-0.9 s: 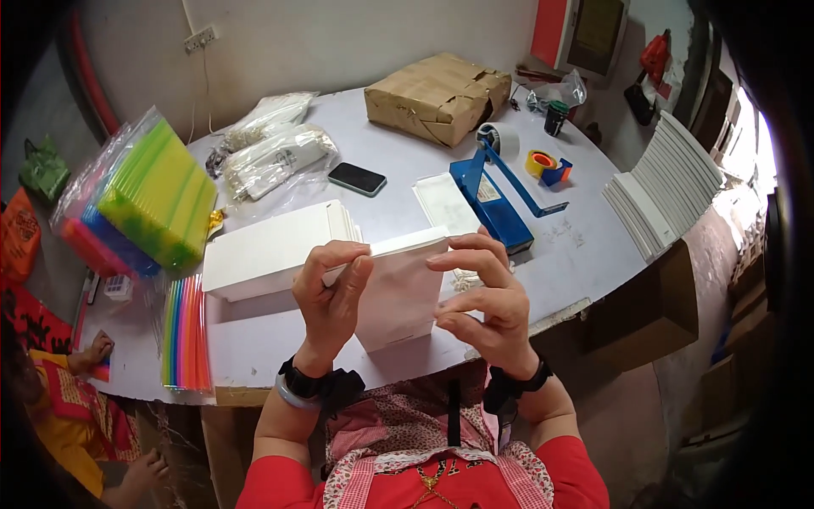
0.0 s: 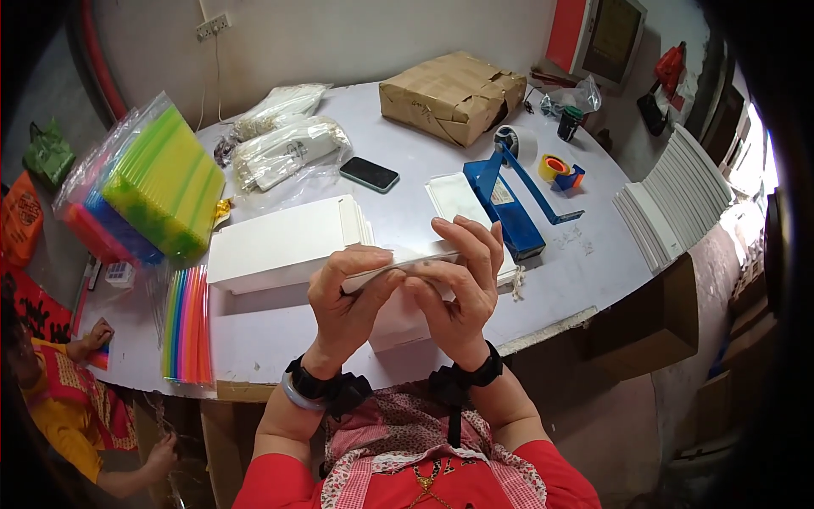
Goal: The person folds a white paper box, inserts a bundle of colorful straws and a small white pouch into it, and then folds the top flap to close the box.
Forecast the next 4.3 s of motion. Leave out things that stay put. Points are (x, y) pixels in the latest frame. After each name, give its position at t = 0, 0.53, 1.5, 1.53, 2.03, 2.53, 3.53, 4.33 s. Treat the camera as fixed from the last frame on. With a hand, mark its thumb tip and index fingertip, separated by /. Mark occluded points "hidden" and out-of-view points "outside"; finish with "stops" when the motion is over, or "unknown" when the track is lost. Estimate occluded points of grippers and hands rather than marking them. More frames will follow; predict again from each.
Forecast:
white paper box: (403, 290) (411, 297) (413, 302) (414, 302) (417, 301) (414, 310) (516, 311) (660, 222)
left hand: (399, 275)/(381, 258) (398, 276)/(382, 263) (399, 276)/(382, 269) (398, 276)/(381, 269) (394, 272)/(382, 267) (397, 284)/(389, 261) (494, 254)/(479, 228) (480, 329)/(479, 329)
right hand: (404, 278)/(417, 266) (421, 277)/(455, 235) (412, 283)/(437, 255) (413, 282)/(438, 255) (430, 275)/(447, 246) (430, 298)/(428, 266) (547, 380)/(544, 362) (685, 245)/(679, 247)

